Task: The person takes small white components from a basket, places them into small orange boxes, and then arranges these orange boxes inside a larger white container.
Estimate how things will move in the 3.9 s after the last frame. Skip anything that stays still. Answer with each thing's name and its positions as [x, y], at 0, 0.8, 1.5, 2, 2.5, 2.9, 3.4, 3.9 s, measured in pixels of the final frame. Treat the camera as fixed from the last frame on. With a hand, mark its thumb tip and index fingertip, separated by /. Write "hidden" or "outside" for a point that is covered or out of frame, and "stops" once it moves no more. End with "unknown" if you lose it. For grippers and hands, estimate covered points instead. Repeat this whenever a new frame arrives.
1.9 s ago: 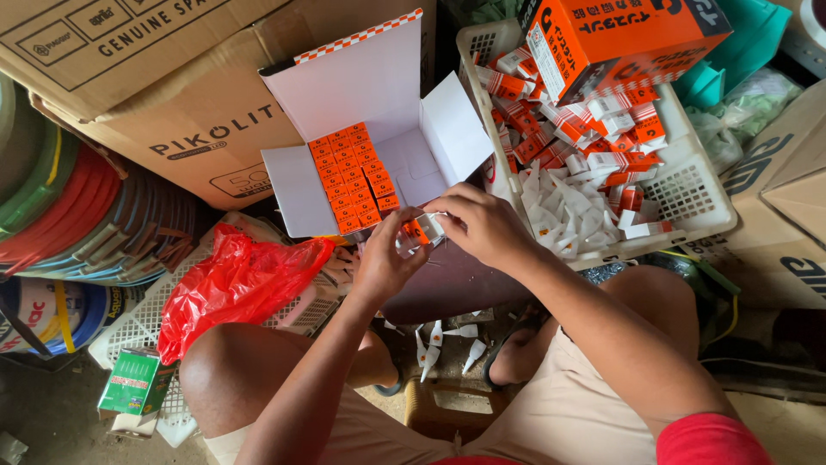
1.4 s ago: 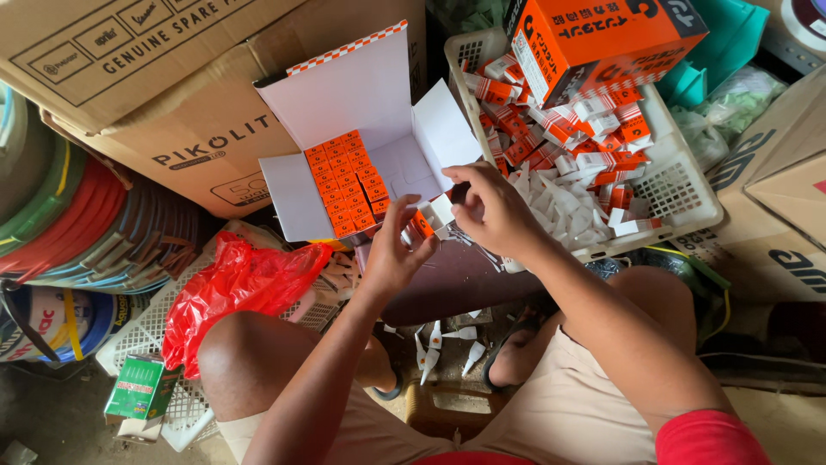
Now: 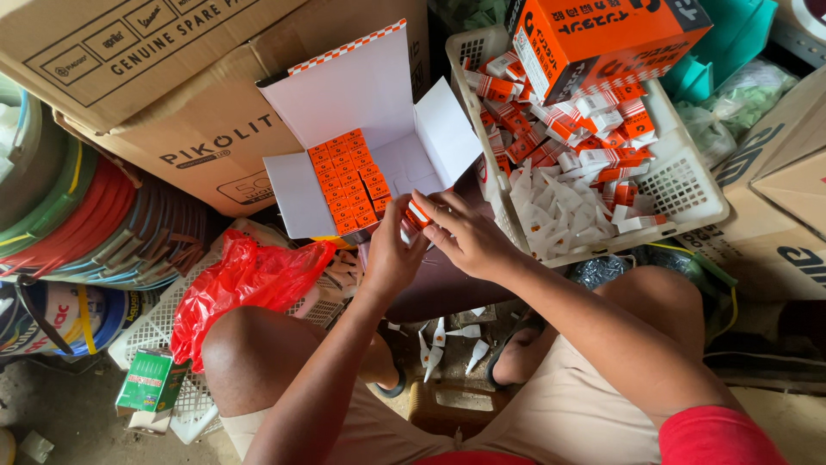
small orange glue box: [416, 216] [418, 215] [418, 208] [385, 200] [346, 192] [356, 181] [352, 187] [339, 195]
left hand: [431, 228]/[413, 197] [434, 234]/[417, 201] [440, 232]/[418, 199] [321, 209]/[317, 196] [371, 239]/[384, 211] [370, 243]/[379, 198] [369, 242]/[377, 198] [369, 247]/[356, 192]
right hand: [428, 227]/[410, 193] [432, 217]/[417, 197] [432, 227]/[438, 183] [438, 205]/[438, 184] [416, 201]/[414, 180] [415, 203]/[413, 183] [398, 206]/[392, 190] [375, 213]/[380, 191]

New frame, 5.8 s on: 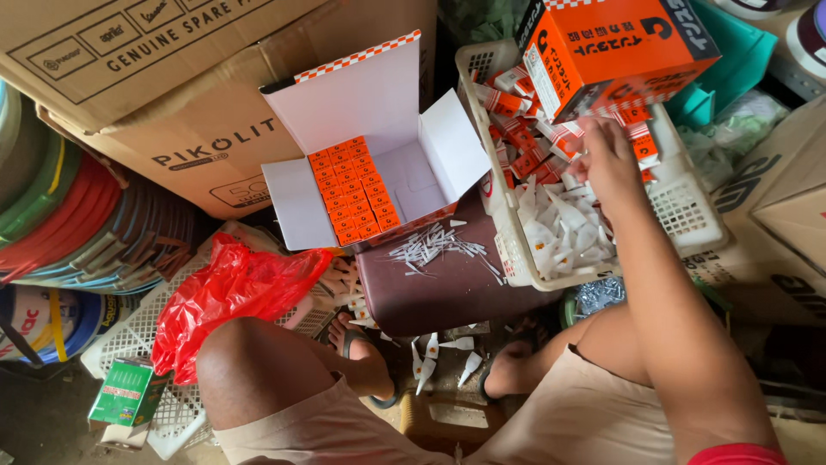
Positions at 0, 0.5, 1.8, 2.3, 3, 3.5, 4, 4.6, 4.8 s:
small orange glue box: hidden [616, 145] [567, 156] [553, 219] [455, 233] [458, 238] [410, 230] [399, 236] [413, 252]
small orange glue box: hidden hidden [548, 186] [532, 207] stops
right hand: [589, 125]/[580, 128] [615, 155]/[615, 148] [545, 189]/[562, 174] [548, 224]/[562, 214] [471, 262]/[471, 247] [462, 224]/[463, 216] [436, 293]/[452, 295] [439, 316]/[444, 307] [440, 303]/[444, 300]

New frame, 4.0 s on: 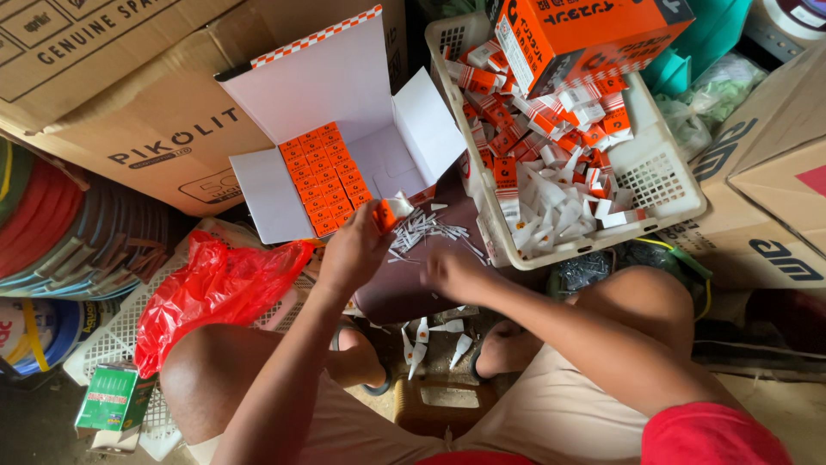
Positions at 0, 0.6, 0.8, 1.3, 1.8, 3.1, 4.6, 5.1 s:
small orange glue box: [388, 213] [377, 220] [390, 236] [383, 213] [402, 229] [402, 223] [393, 220] [402, 224]
white glue tube: hidden hidden hidden hidden hidden hidden [532, 165] [476, 186]
left hand: [394, 238]/[381, 203] [381, 240]/[372, 204] [386, 243]/[388, 212] [397, 240]/[372, 200] [408, 251]/[399, 207] [415, 236]/[397, 215] [409, 237]/[387, 203] [415, 242]/[398, 206]
right hand: [420, 276]/[436, 276] [427, 299]/[432, 290] [427, 286]/[431, 283] [429, 235]/[434, 239] [414, 233]/[399, 210] [423, 226]/[414, 228] [532, 174]/[534, 157] [487, 203]/[479, 190]

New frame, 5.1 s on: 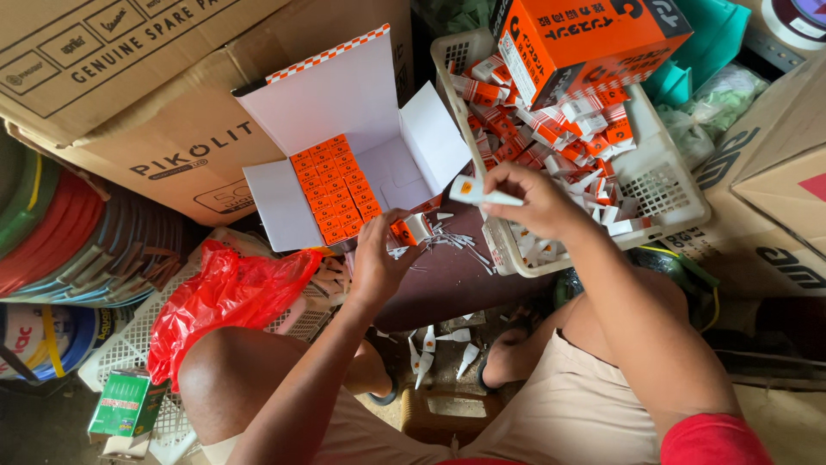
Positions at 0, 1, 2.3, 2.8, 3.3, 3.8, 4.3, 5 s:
small orange glue box: [409, 231] [418, 244] [391, 233] [381, 228] [390, 234] [383, 229] [379, 228] [377, 225]
white glue tube: [481, 194] [438, 234] hidden hidden hidden hidden hidden hidden
left hand: [422, 249]/[405, 213] [432, 262]/[416, 226] [402, 251]/[390, 215] [391, 245]/[379, 209] [397, 251]/[388, 217] [392, 246]/[380, 209] [389, 245]/[374, 208] [386, 243]/[372, 206]
right hand: [492, 210]/[484, 198] [455, 233]/[433, 223] [452, 240]/[455, 239] [452, 245]/[455, 242] [421, 220]/[420, 214] [429, 210]/[431, 205] [456, 245]/[458, 249] [426, 233]/[424, 218]

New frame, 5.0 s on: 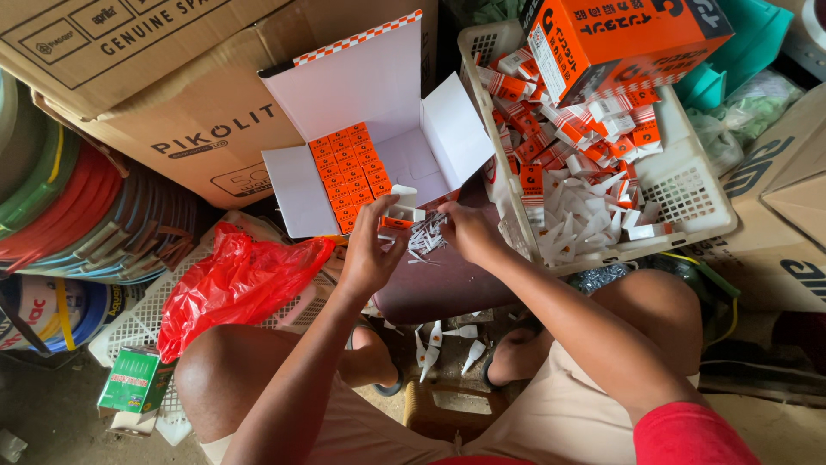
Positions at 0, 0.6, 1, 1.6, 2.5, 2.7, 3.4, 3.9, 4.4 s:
small orange glue box: [398, 216] [421, 225] [421, 226] [425, 219] [429, 225] [428, 224] [424, 229] [423, 220] [423, 184]
left hand: [406, 234]/[394, 196] [429, 243]/[423, 206] [431, 245]/[426, 207] [436, 239]/[400, 201] [440, 245]/[424, 213] [440, 241]/[414, 200] [439, 245]/[425, 212] [423, 239]/[417, 207] [399, 236]/[381, 194]
right hand: [443, 227]/[442, 211] [438, 218]/[439, 216] [433, 220]/[437, 218] [447, 222]/[438, 215] [439, 219]/[434, 205] [437, 220]/[429, 209] [431, 228]/[424, 222] [428, 238]/[426, 202] [434, 193]/[433, 170]

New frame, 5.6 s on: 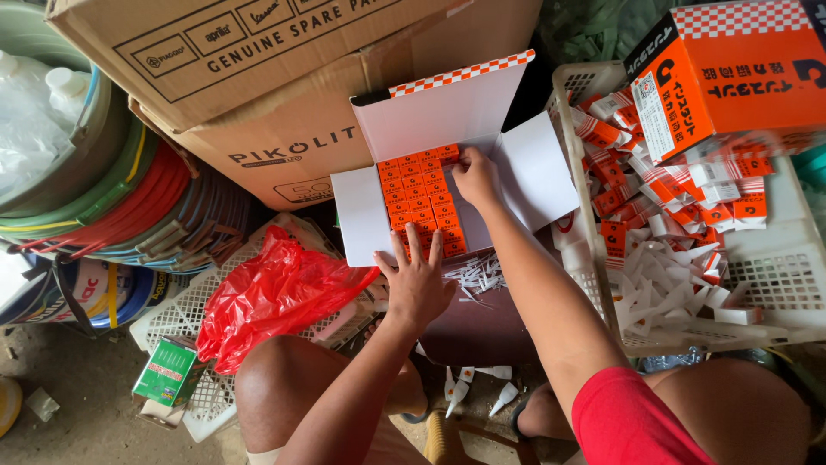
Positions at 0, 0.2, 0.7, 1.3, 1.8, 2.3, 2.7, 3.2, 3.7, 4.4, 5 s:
small orange glue box: [613, 245] [613, 245] [613, 245] [613, 244] [684, 225] [574, 287] [534, 292] [496, 299] [491, 299] [497, 307] [520, 303]
white glue tube: hidden hidden hidden hidden hidden hidden hidden hidden [682, 207] [567, 311] [578, 278]
left hand: [454, 287]/[438, 234] [452, 285]/[437, 233] [446, 318]/[444, 314] [439, 433]/[403, 368] [405, 377]/[396, 341] [621, 365]/[568, 264] [521, 271]/[537, 264] [492, 269]/[519, 301] [489, 272]/[511, 282] [512, 297]/[529, 289] [522, 298]/[533, 302]
right hand: [452, 168]/[458, 160] [456, 172]/[453, 158] [562, 178]/[546, 157] [596, 256]/[632, 246] [673, 235]/[677, 214] [550, 292]/[578, 271] [531, 324]/[542, 275] [640, 244]/[643, 238] [679, 219]/[680, 217] [605, 300]/[588, 287] [613, 273]/[610, 258]

